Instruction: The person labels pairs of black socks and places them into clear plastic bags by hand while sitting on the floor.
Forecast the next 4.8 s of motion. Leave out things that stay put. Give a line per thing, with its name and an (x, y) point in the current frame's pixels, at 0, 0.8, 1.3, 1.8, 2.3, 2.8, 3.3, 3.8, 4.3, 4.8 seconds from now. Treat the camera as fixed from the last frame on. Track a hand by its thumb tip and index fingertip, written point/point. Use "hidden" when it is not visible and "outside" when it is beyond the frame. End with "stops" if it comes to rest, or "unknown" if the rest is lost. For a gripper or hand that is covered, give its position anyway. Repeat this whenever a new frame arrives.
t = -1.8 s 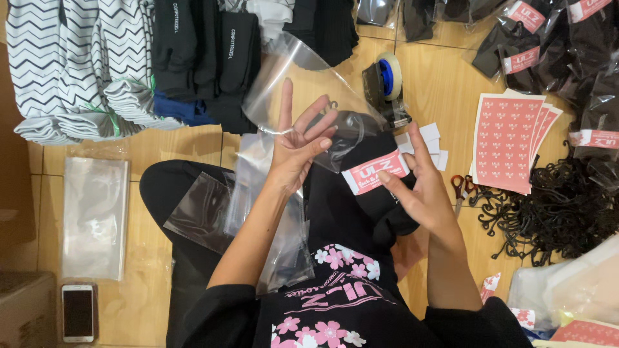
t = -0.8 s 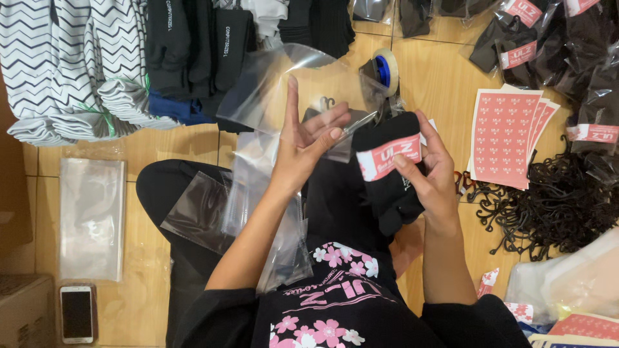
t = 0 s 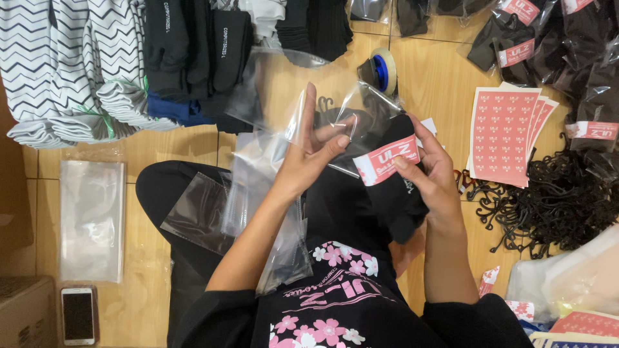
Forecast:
black sock pair with pink label: (392, 176) (360, 161) (353, 164) (347, 154) (333, 138) (373, 163) (379, 183) (366, 179) (361, 117) (374, 154)
clear plastic bag: (314, 106) (331, 89) (344, 122) (330, 116) (331, 128) (373, 163) (379, 178) (366, 173) (351, 119) (378, 144)
left hand: (348, 141)/(309, 88) (354, 136)/(296, 96) (353, 155)/(361, 146) (356, 169)/(347, 165) (353, 161)/(347, 156) (384, 244)/(379, 237) (361, 135)/(356, 118) (329, 127)/(335, 127) (267, 149)/(273, 148) (366, 119)/(370, 108)
right hand: (392, 163)/(411, 115) (355, 169)/(368, 174) (365, 188)/(368, 184) (362, 181)/(378, 166) (382, 177)/(398, 140) (374, 119)/(380, 114) (378, 136)/(384, 132) (373, 141)/(375, 117) (386, 130)/(401, 103) (429, 115)/(427, 102)

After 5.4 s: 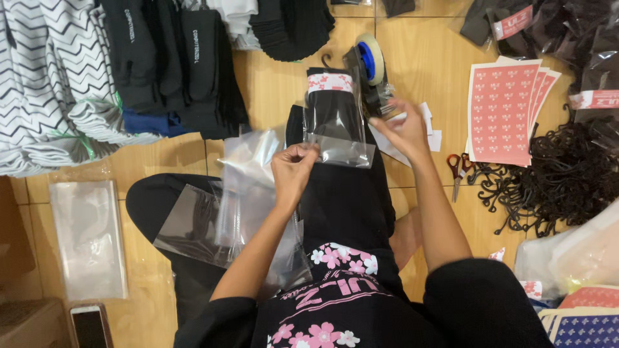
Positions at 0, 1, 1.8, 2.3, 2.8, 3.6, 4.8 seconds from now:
black sock pair with pink label: (334, 108) (351, 124) hidden hidden hidden hidden hidden
clear plastic bag: (337, 121) (352, 137) hidden hidden hidden hidden hidden
black sock pair with hook: (133, 53) (133, 53) (131, 14) (349, 184) (361, 200) (353, 199) (357, 204)
pink floral paper label: hidden hidden hidden hidden hidden (400, 143) (357, 172)
left hand: (319, 149)/(314, 163) (335, 156)/(326, 165) (148, 57)/(107, 3) (335, 194)/(325, 159) (350, 213)/(338, 211) (335, 199)/(329, 220) (318, 175)/(318, 156)
right hand: (373, 121)/(385, 107) (355, 154)/(368, 144) (413, 63)/(456, 18) (356, 149)/(361, 121) (362, 174)/(366, 155) (406, 154)/(397, 165) (391, 170)/(384, 161)

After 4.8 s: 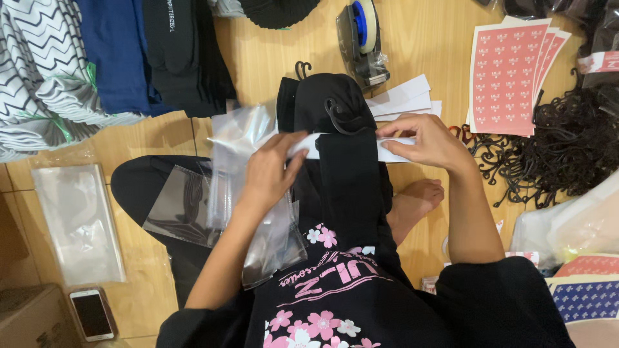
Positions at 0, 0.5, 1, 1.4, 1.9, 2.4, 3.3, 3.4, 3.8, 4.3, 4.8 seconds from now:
pink floral paper label: (350, 148) (347, 168) (352, 157) (353, 158) (351, 159) (349, 157) (344, 163) (344, 161) (344, 159) (350, 158) (343, 161)
left hand: (308, 153)/(308, 132) (337, 154)/(336, 155) (342, 148)/(335, 153) (340, 155)/(333, 157) (343, 149)/(339, 151) (338, 143)/(340, 145) (342, 154)/(339, 152) (342, 153)/(336, 150) (340, 146)/(333, 152) stops
right hand: (386, 144)/(379, 135) (373, 152)/(369, 148) (364, 128)/(361, 124) (376, 75)/(380, 78) (367, 143)/(367, 141) (394, 149)/(391, 137) (382, 158)/(374, 142) (374, 152)/(369, 149) (356, 145)/(353, 138) (380, 86)/(383, 86) (347, 159)/(358, 161)

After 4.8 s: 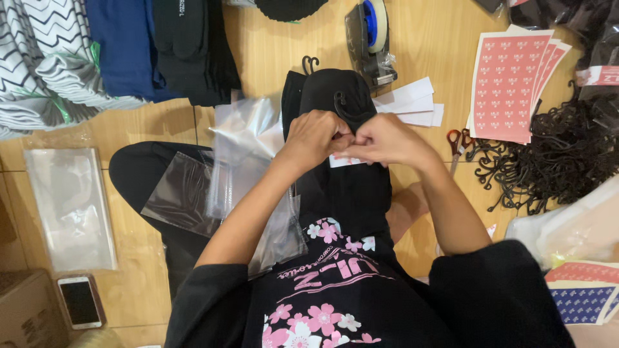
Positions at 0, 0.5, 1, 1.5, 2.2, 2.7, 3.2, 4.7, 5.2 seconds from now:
black sock pair with hook: (354, 174) (359, 172) (396, 152) (386, 153) (380, 168) (386, 167) (375, 162) (350, 129) (333, 108)
pink floral paper label: (348, 157) (352, 153) (389, 121) (380, 133) (371, 151) (380, 155) (367, 150) (335, 102) (309, 89)
clear plastic bag: hidden (256, 173) (257, 167) (282, 122) (286, 128) (286, 83) (313, 65) (315, 73) (327, 101)
left hand: (347, 140)/(342, 145) (290, 145)/(269, 126) (251, 143)/(262, 152) (248, 126)/(264, 96) (264, 119)/(276, 96) (295, 110)/(268, 64) (338, 139)/(295, 61) (329, 122)/(321, 117) (361, 153)/(351, 147)
right hand: (353, 155)/(363, 158) (350, 164)/(368, 140) (407, 132)/(405, 104) (389, 137)/(410, 87) (385, 153)/(393, 100) (392, 159)/(411, 103) (376, 156)/(399, 93) (367, 157)/(390, 117) (363, 147)/(392, 100)

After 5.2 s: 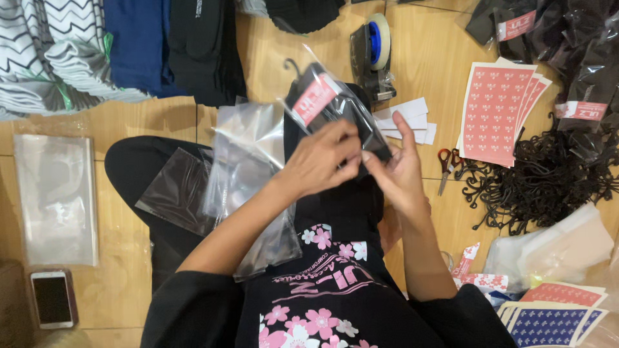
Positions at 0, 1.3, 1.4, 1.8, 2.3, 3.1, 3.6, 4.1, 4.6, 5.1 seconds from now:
black sock pair with hook: (337, 118) (366, 182) (369, 186) (361, 107) (370, 91) (348, 98) (345, 108) (358, 114) (375, 122) hidden
pink floral paper label: (315, 99) (370, 184) (373, 186) (328, 106) (324, 117) (351, 70) (344, 85) (364, 89) (380, 98) hidden
clear plastic bag: (331, 111) (364, 180) (367, 183) (354, 105) (394, 80) (349, 104) (347, 120) (360, 126) (373, 127) hidden
black sock pair with hook: (359, 178) (359, 178) (359, 178) (359, 178) (359, 178) (359, 178) (359, 178) (359, 178) (359, 178) (351, 167)
left hand: (361, 162)/(351, 156) (359, 146)/(352, 127) (357, 156)/(352, 138) (248, 97)/(256, 93) (274, 109)/(274, 91) (325, 143)/(320, 146) (327, 155)/(314, 163) (341, 151)/(324, 159) (349, 136)/(339, 139) (342, 160)/(333, 131)
right hand: (362, 157)/(392, 115) (358, 140)/(368, 131) (355, 144)/(362, 135) (439, 105)/(444, 91) (446, 88)/(460, 73) (363, 151)/(374, 155) (380, 91)/(385, 94) (372, 136)/(378, 131) (365, 180)/(367, 117) (422, 100)/(422, 88)

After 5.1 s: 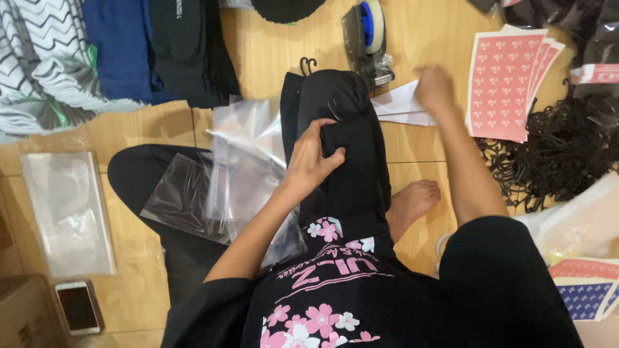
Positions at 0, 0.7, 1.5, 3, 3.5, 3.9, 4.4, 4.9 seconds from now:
black sock pair with hook: (350, 159) (349, 157) (349, 158) (355, 162) (356, 158) (364, 149) (381, 139) (384, 168)
pink floral paper label: (399, 100) (393, 113) (349, 145) (354, 138) (351, 138) (362, 127) (375, 123) (387, 163)
clear plastic bag: (250, 169) (250, 169) (250, 169) (250, 169) (250, 169) (256, 180) (280, 130) (274, 103)
left hand: (342, 151)/(330, 122) (334, 133)/(326, 120) (320, 145)/(321, 133) (343, 124)/(334, 129) (326, 132)/(330, 113) (258, 165)/(253, 151) (259, 125)/(267, 99) (283, 107)/(249, 71)
right hand: (425, 78)/(424, 66) (412, 101)/(409, 97) (379, 136)/(376, 121) (379, 117)/(379, 115) (378, 141)/(389, 132) (359, 145)/(376, 121) (384, 129)/(384, 107) (396, 166)/(412, 112)

